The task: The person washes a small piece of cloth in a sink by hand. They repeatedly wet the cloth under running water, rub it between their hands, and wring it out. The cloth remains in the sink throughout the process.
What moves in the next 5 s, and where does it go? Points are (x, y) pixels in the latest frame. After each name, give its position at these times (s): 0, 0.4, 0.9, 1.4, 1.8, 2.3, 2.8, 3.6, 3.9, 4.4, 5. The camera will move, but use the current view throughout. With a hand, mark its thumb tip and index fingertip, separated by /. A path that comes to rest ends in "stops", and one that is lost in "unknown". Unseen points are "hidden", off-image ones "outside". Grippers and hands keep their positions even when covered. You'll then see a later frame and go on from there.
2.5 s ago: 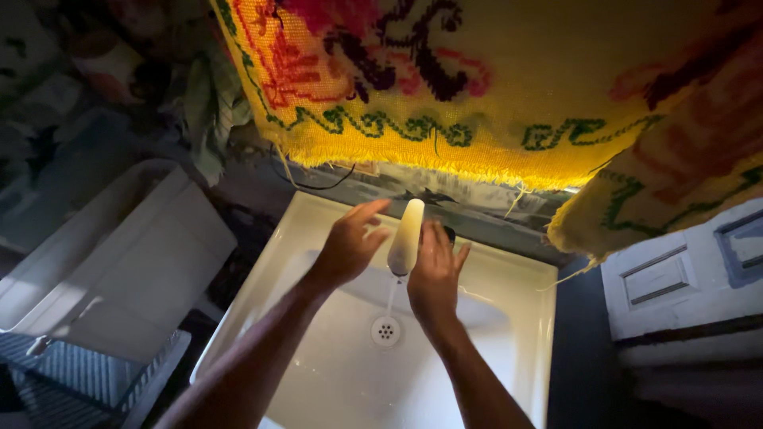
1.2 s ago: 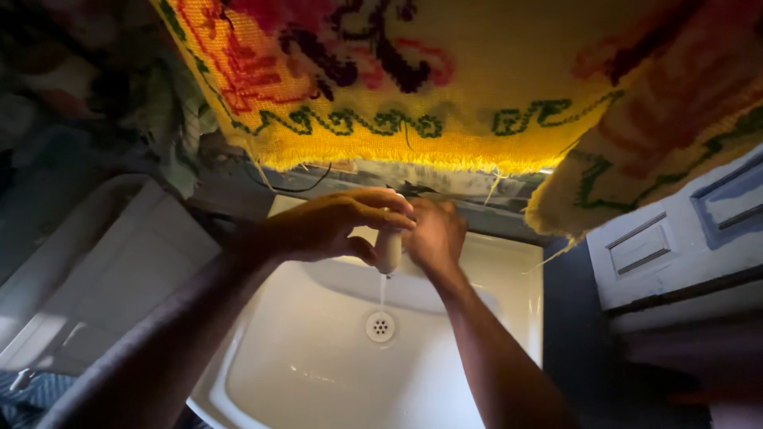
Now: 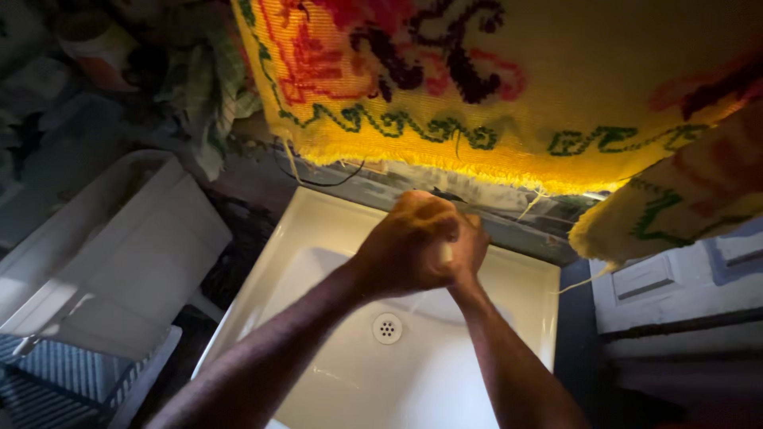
small beige cloth: hidden hidden (472, 242) (429, 272) (397, 295) (449, 288) (407, 184) (424, 321) (400, 289) (403, 304) (424, 261)
left hand: (459, 270)/(453, 239) (415, 262)/(427, 233) (436, 222)/(435, 224) (426, 213)/(436, 202) (391, 255)/(401, 249) (388, 276)/(398, 277) (371, 262)/(392, 251) (383, 291)/(386, 273) (385, 295)/(390, 283) (400, 325)/(402, 311) (403, 276)/(425, 259)
right hand: (438, 222)/(442, 216) (418, 234)/(428, 216) (456, 245)/(480, 216) (423, 268)/(424, 234) (412, 275)/(396, 275) (441, 288)/(460, 261) (395, 193)/(397, 190) (439, 302)/(425, 289) (397, 297)/(404, 279) (422, 312)/(398, 296) (446, 238)/(422, 237)

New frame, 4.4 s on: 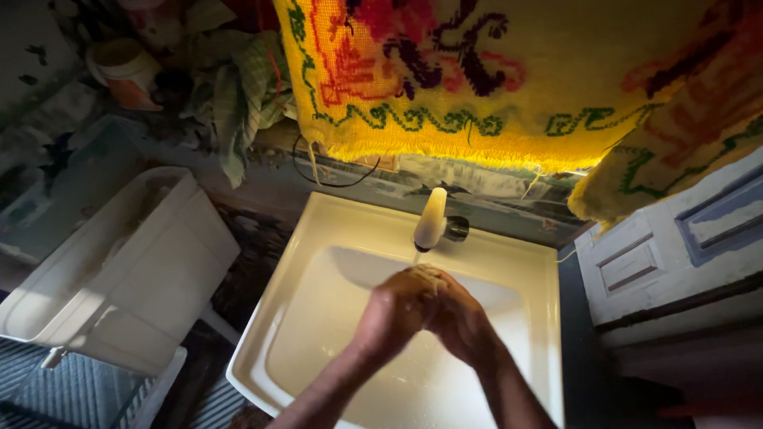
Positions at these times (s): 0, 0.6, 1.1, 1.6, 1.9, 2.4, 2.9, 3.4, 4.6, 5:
small beige cloth: (427, 280) (447, 236) (469, 267) (463, 257) (429, 233) (459, 249) (433, 240) (431, 295) (428, 222) (420, 228)
left hand: (426, 297)/(427, 285) (430, 250)/(449, 233) (433, 248)/(439, 219) (413, 259)/(413, 235) (412, 258)/(406, 229) (421, 256)/(417, 228) (429, 257)/(438, 228) (422, 271)/(434, 228) (420, 245)/(435, 230) (434, 258)/(430, 237)
right hand: (444, 287)/(419, 276) (465, 216)/(443, 217) (497, 272)/(472, 276) (494, 240)/(458, 224) (457, 225)/(415, 210) (438, 248)/(453, 244) (433, 261)/(429, 237) (439, 303)/(432, 287) (446, 242)/(430, 218) (422, 234)/(406, 215)

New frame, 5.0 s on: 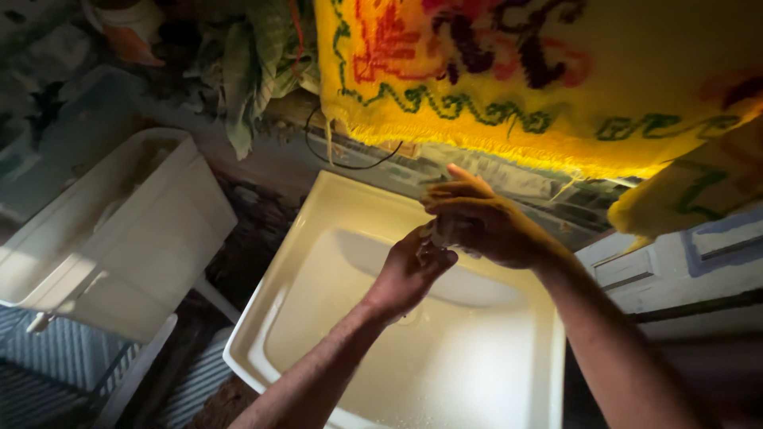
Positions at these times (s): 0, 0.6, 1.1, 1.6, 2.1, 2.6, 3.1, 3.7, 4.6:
small beige cloth: (444, 224) (429, 214) (468, 240) (504, 264) (470, 263) (462, 254) (456, 261) (471, 268) (463, 268)
left hand: (454, 257)/(449, 233) (450, 247)/(446, 248) (451, 249)/(447, 239) (458, 253)/(458, 234) (451, 260)/(460, 232) (451, 251)/(461, 239) (439, 232)/(458, 235) (470, 239)/(466, 234) (451, 239)/(461, 244)
right hand: (445, 231)/(430, 209) (423, 221)/(438, 220) (407, 196)/(422, 192) (525, 242)/(514, 239) (472, 237)/(481, 233) (447, 226)/(470, 222) (452, 227)/(469, 220) (474, 232)/(485, 226) (459, 242)/(470, 230)

